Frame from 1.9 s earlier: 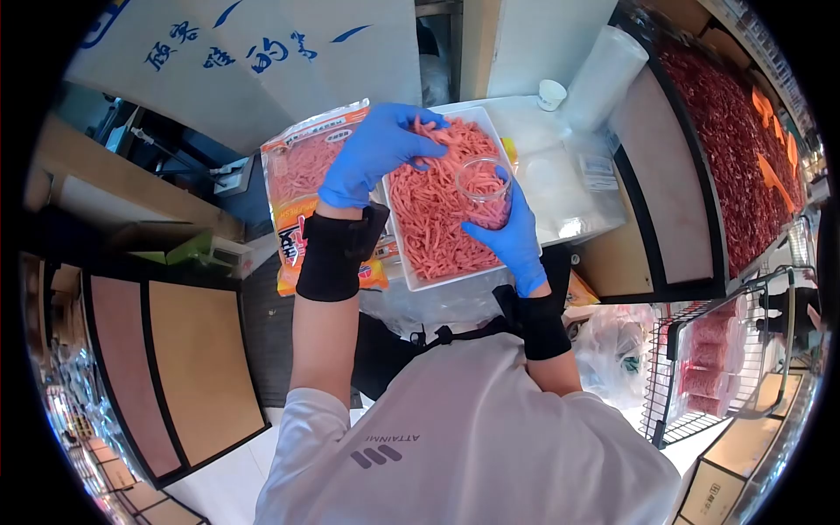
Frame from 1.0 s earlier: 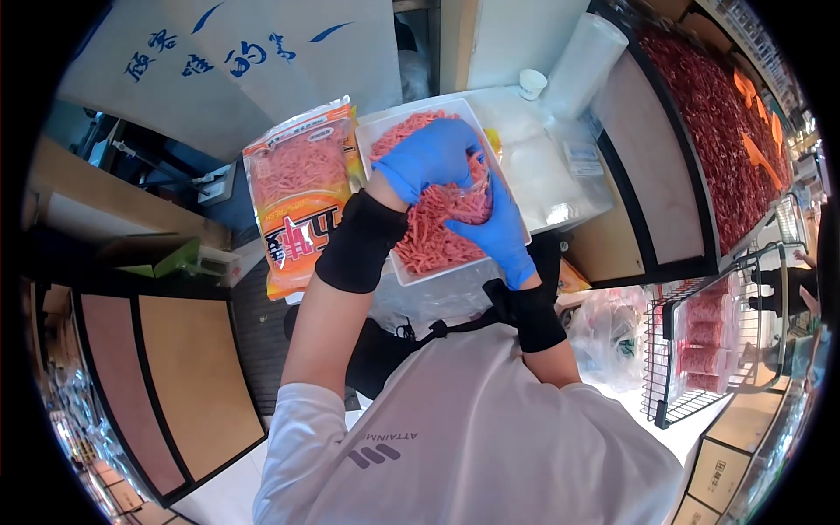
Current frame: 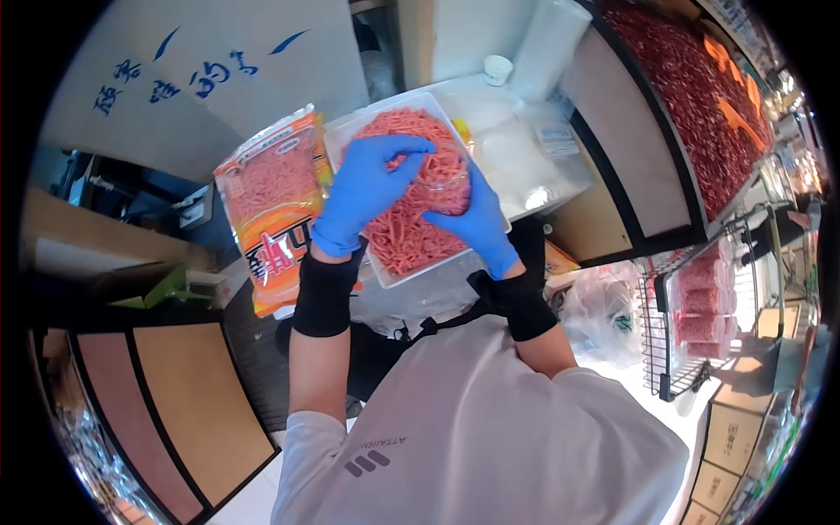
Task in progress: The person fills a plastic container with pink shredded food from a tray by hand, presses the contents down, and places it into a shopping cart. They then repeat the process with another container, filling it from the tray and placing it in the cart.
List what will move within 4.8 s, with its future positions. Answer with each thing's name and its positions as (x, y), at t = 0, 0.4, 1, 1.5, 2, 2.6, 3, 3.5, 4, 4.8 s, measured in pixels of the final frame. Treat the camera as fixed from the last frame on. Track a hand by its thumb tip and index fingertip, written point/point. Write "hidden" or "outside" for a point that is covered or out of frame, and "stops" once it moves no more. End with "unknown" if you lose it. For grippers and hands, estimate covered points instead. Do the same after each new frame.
clear plastic container: (444, 182) (443, 172) (448, 177) (448, 178) (452, 178) (450, 188) stops
left hand: (417, 156)/(425, 144) (471, 189)/(462, 170) (470, 206)/(448, 176) (456, 190)/(442, 179) (382, 209)/(380, 171) (396, 205)/(396, 203) (396, 204)/(398, 202) (378, 165)/(381, 146) (441, 190)/(455, 168) (453, 207)/(463, 195)
right hand: (426, 210)/(457, 151) (434, 203)/(464, 147) (439, 206)/(457, 150) (431, 217)/(451, 151) (440, 211)/(465, 147) (442, 221)/(464, 154) (443, 222)/(463, 157) (443, 221)/(465, 157) (441, 221)/(463, 158) (437, 227)/(459, 162)

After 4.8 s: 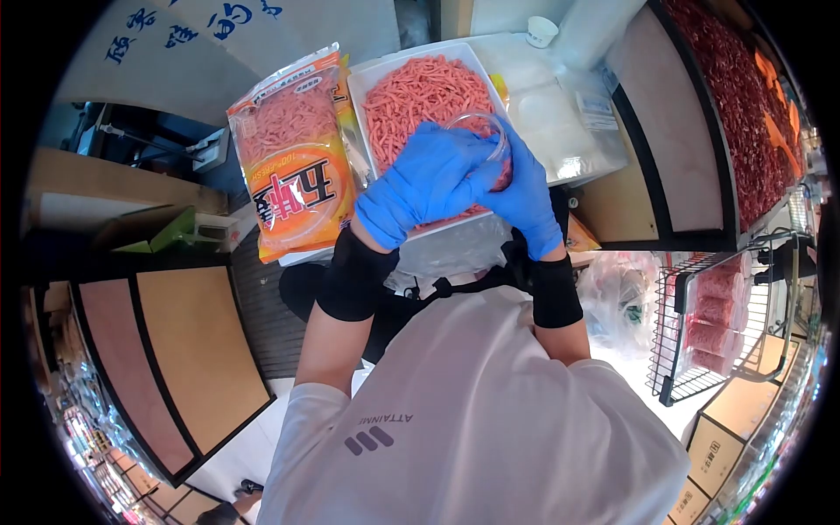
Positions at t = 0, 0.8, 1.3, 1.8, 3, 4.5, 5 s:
left hand: (487, 162)/(499, 150) (445, 158)/(435, 130) (462, 149)/(464, 117) (458, 145)/(459, 145) (422, 84)/(414, 65) (473, 100)/(468, 92) (473, 103)/(477, 103)
right hand: (465, 183)/(497, 115) (484, 180)/(527, 111) (486, 181)/(512, 116) (483, 182)/(505, 116) (460, 170)/(496, 107) (453, 175)/(494, 111) (457, 179)/(491, 114)

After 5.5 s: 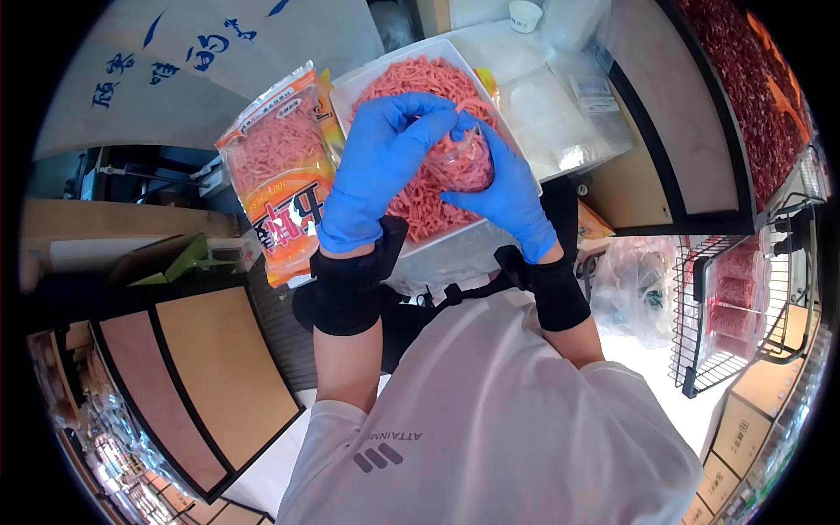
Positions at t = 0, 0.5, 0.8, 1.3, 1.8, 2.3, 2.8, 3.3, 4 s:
left hand: (447, 112)/(459, 114) (425, 115)/(439, 115) (444, 133)/(441, 122) (436, 171)/(445, 139) (478, 186)/(451, 134) (404, 150)/(384, 124) (442, 198)/(416, 161) (436, 181)/(434, 165) (407, 157)/(404, 136)

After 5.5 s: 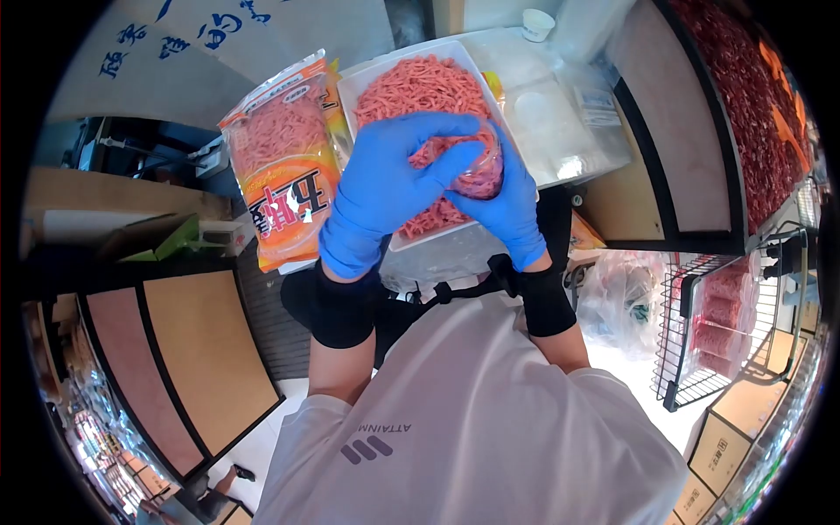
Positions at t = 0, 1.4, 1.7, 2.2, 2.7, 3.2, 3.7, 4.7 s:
clear plastic container: (475, 160) (470, 161) (488, 149) (503, 140) (510, 146) (500, 148) (489, 150) (485, 156)
left hand: (474, 158)/(475, 123) (501, 199)/(462, 139) (422, 155)/(410, 110) (436, 177)/(417, 134) (427, 176)/(426, 154) (415, 153)/(415, 131) (446, 97)/(448, 71) (478, 144)/(491, 113)
right hand: (448, 191)/(490, 121) (447, 189)/(483, 124) (454, 189)/(503, 124) (466, 168)/(525, 113) (476, 176)/(529, 122) (471, 180)/(521, 118) (465, 181)/(514, 117) (461, 185)/(509, 119)

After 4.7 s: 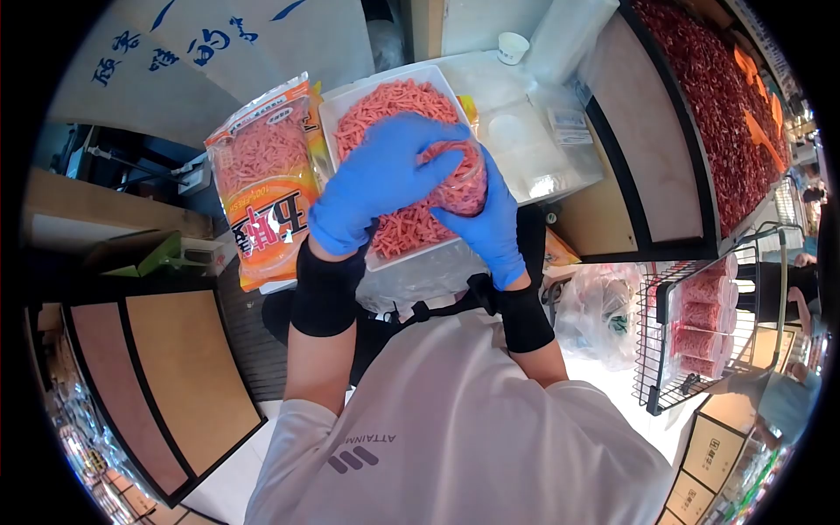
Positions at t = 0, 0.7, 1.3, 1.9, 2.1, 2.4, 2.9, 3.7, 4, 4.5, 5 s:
clear plastic container: (458, 177) (458, 179) (460, 177) (460, 170) (450, 174) (451, 173) (467, 169) (474, 169) (469, 171) (462, 171) (459, 174)
left hand: (451, 166)/(463, 137) (452, 170)/(464, 144) (429, 163)/(435, 145) (448, 175)/(456, 147) (452, 189)/(448, 165) (455, 185)/(446, 165) (427, 193)/(418, 159) (430, 193)/(424, 165) (422, 192)/(421, 171) (415, 185)/(417, 177) (387, 141)/(391, 130)
right hand: (435, 206)/(481, 141) (434, 208)/(480, 143) (440, 204)/(487, 142) (437, 202)/(482, 136) (435, 205)/(474, 139) (432, 204)/(471, 136) (445, 199)/(492, 138) (456, 201)/(505, 144) (455, 204)/(501, 145) (447, 202)/(492, 145) (440, 205)/(484, 144)

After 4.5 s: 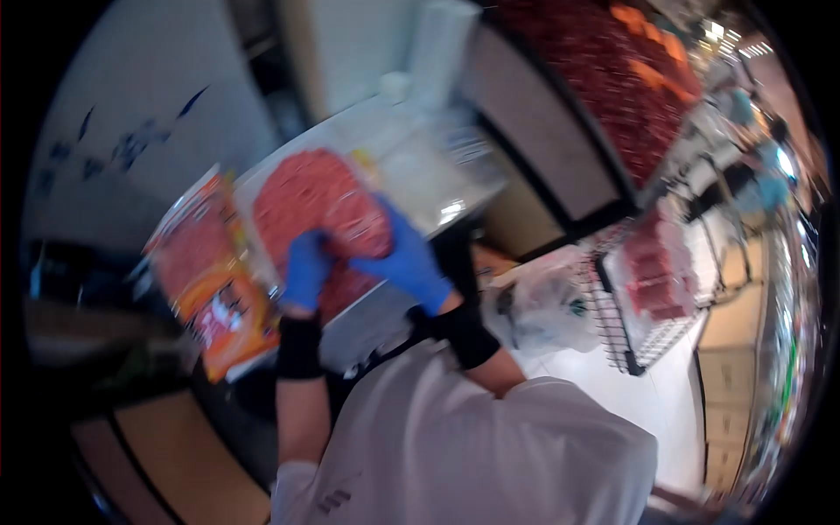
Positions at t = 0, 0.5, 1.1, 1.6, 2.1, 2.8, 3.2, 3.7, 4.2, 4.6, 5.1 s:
left hand: (330, 246)/(330, 238) (288, 217)/(289, 206) (341, 220)/(349, 190) (364, 249)/(354, 222) (365, 247)/(349, 216) (379, 244)/(350, 204) (364, 250)/(347, 223) (361, 250)/(335, 220) (346, 244)/(323, 218) (305, 222)/(301, 225) (318, 211)/(318, 221)
right hand: (352, 256)/(380, 192) (349, 261)/(372, 193) (347, 262)/(371, 193) (342, 260)/(355, 197) (352, 252)/(360, 194) (350, 247)/(366, 194) (355, 256)/(376, 187) stops

